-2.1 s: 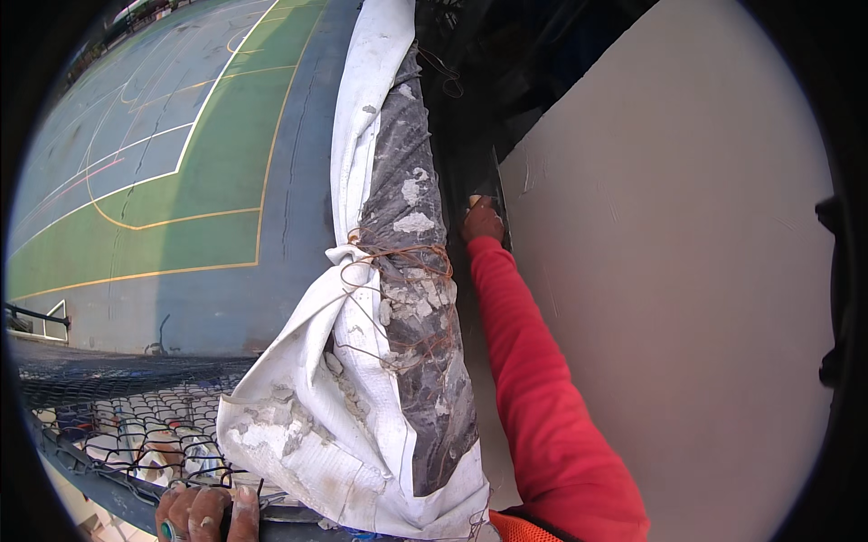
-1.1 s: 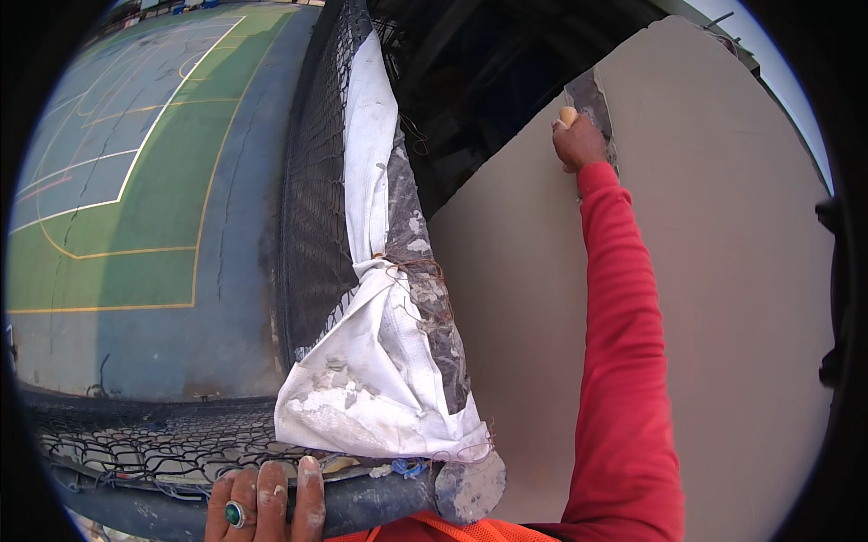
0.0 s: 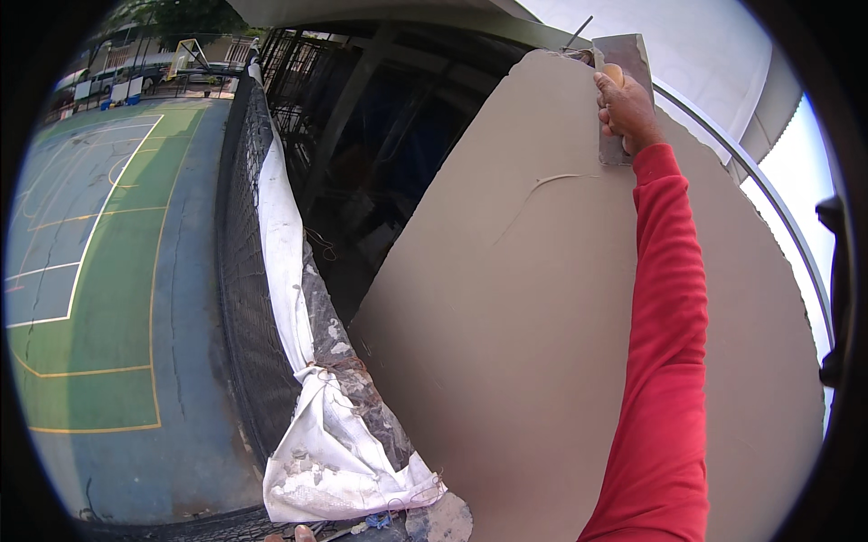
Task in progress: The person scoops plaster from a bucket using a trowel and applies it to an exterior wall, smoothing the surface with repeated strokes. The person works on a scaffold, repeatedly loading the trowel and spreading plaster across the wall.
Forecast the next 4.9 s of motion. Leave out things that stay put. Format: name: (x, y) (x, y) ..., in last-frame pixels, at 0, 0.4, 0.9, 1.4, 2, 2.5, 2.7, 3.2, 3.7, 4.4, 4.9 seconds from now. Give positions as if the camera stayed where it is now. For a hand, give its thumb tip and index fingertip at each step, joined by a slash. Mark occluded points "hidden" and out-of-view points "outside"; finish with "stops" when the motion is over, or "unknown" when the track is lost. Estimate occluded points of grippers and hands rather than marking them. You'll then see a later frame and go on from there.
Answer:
steel plastering trowel with wooden handle: (623, 99) (553, 84) (590, 126) (563, 213) (548, 105) (596, 85) (630, 111) (679, 171) (497, 151) (575, 82) (540, 105)
left hand: outside/(304, 536) outside/(306, 531) outside/(320, 523) outside/(321, 518) (325, 534)/(331, 505) (342, 536)/(338, 500) (347, 537)/(344, 500) (364, 535)/(352, 493) (365, 519)/(348, 485) (359, 516)/(347, 498) (370, 514)/(350, 490)
right hand: (595, 75)/(597, 85) (525, 64)/(529, 74) (581, 118)/(593, 115) (559, 234)/(565, 215) (535, 109)/(542, 97) (583, 72)/(591, 69) (616, 92)/(634, 94) (666, 152)/(665, 162) (474, 140)/(489, 143) (571, 60)/(578, 60) (531, 85)/(539, 83)

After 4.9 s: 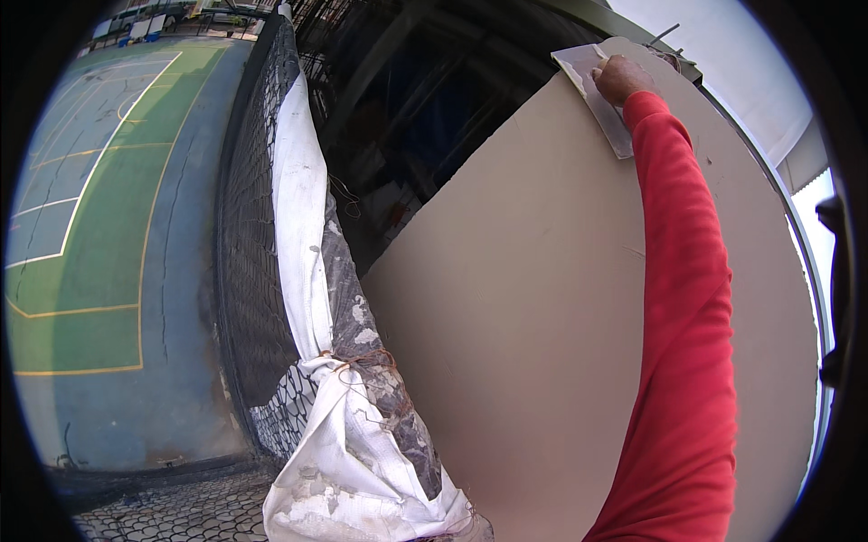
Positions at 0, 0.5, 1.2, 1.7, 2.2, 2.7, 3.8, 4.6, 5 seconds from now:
steel plastering trowel with wooden handle: (601, 95) (467, 221) (375, 355) (324, 386) (329, 351) (336, 330) (402, 321) (342, 377) (334, 333)
right hand: (596, 69)/(604, 69) (452, 212)/(456, 207) (360, 367)/(367, 364) (312, 379)/(314, 386) (307, 355)/(318, 350) (316, 334)/(327, 330) (373, 321)/(389, 317) (325, 387)/(336, 379) (314, 338)/(325, 334)

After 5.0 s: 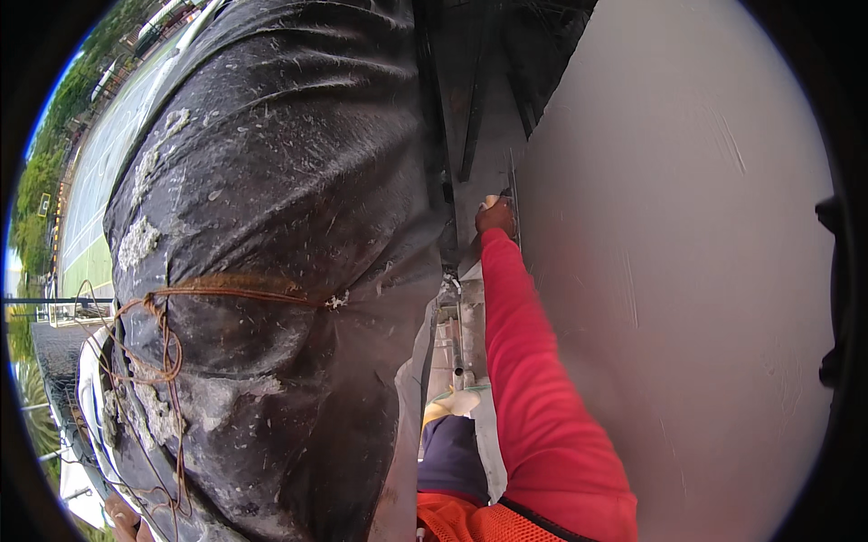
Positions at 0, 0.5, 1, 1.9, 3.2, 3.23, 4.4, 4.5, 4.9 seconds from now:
steel plastering trowel with wooden handle: (510, 202) (501, 205) (518, 197) (673, 115) hidden hidden hidden hidden hidden
left hand: (182, 529)/(147, 502) (180, 536)/(144, 509) (179, 529)/(142, 501) (231, 539)/(162, 499) outside/(170, 525) outside/(170, 524) outside/(178, 520) outside/(183, 514) outside/(174, 516)
right hand: (481, 205)/(498, 202) (475, 212)/(491, 208) (488, 201)/(506, 198) (600, 98)/(639, 104) unknown

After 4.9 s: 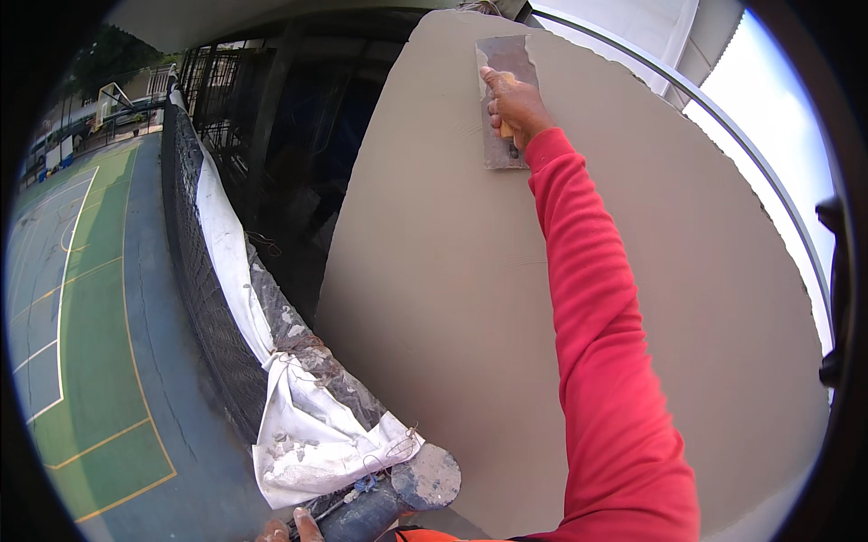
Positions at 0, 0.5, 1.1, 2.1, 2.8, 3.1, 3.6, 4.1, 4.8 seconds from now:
steel plastering trowel with wooden handle: (509, 103) (423, 275) (432, 101) (486, 60) (680, 246) (711, 327) (627, 344) (488, 285) (385, 187)
left hand: outside/(301, 510) outside/(308, 516) outside/(300, 515) outside/(298, 517) outside/(302, 512) outside/(294, 510) outside/(306, 502) (409, 517)/(352, 472) (410, 518)/(363, 475)
right hand: (481, 67)/(487, 92) (400, 271)/(420, 286) (390, 103)/(395, 108) (439, 47)/(450, 52) (668, 231)/(660, 235) (704, 310)/(697, 311) (583, 368)/(584, 359) (442, 310)/(454, 306) (355, 200)/(366, 199)

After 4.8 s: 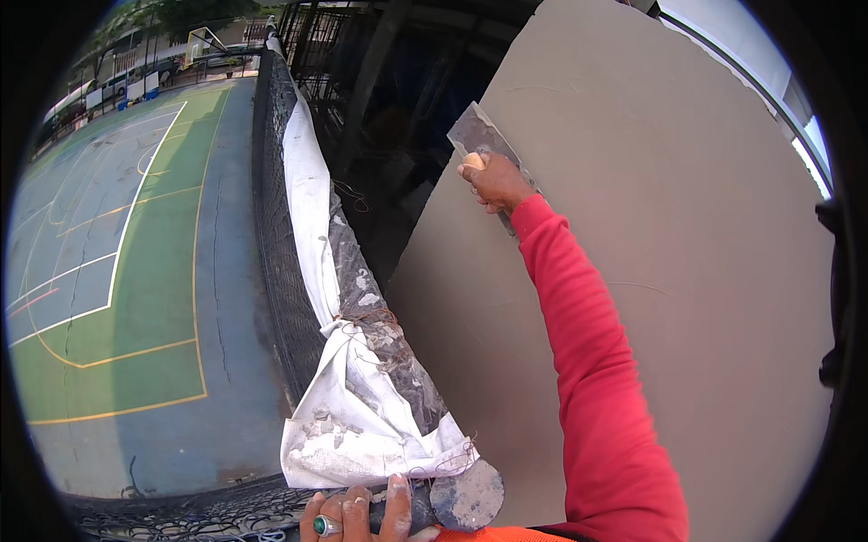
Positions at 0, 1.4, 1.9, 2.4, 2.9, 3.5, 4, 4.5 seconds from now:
steel plastering trowel with wooden handle: (494, 163) (509, 141) (604, 123) (743, 310) (576, 316) (571, 251) (725, 395) (748, 388)
left hand: (433, 531)/(401, 478) (433, 531)/(396, 481) (433, 534)/(394, 482) (411, 529)/(379, 481) (415, 526)/(378, 479) (414, 527)/(377, 483) (399, 517)/(370, 474) (406, 516)/(379, 474)
right hand: (459, 169)/(470, 171) (473, 150)/(491, 148) (565, 110)/(587, 117) (723, 301)/(721, 311) (525, 345)/(540, 341) (532, 252)/(545, 252) (695, 403)/(685, 409) (703, 407)/(693, 401)

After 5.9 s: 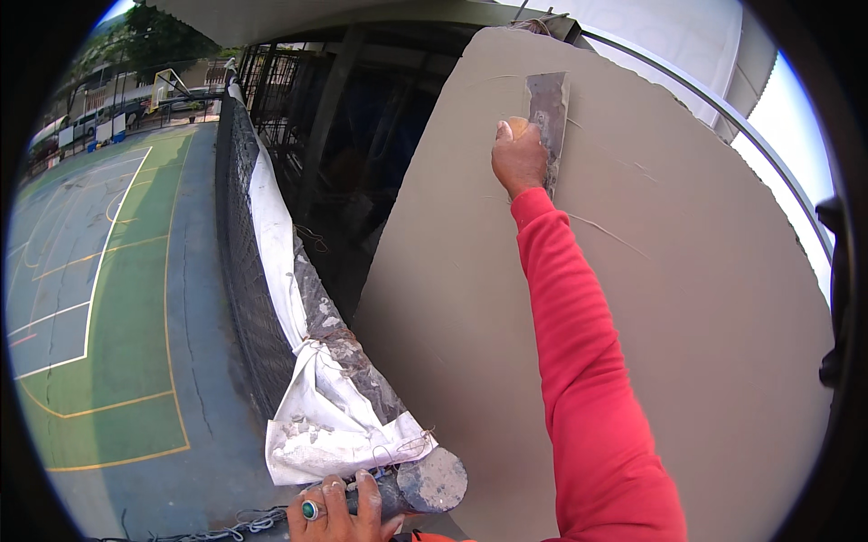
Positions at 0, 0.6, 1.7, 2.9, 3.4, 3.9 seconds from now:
steel plastering trowel with wooden handle: (544, 135) (731, 349) (499, 93) (771, 442) outside outside
left hand: (402, 517)/(365, 474) (384, 515)/(354, 471) (400, 518)/(369, 473) (375, 500)/(356, 458) (362, 486)/(345, 446) (348, 487)/(337, 447)
right hand: (500, 125)/(521, 133) (713, 348)/(703, 355) (461, 99)/(479, 108) (771, 439)/(760, 441) outside outside

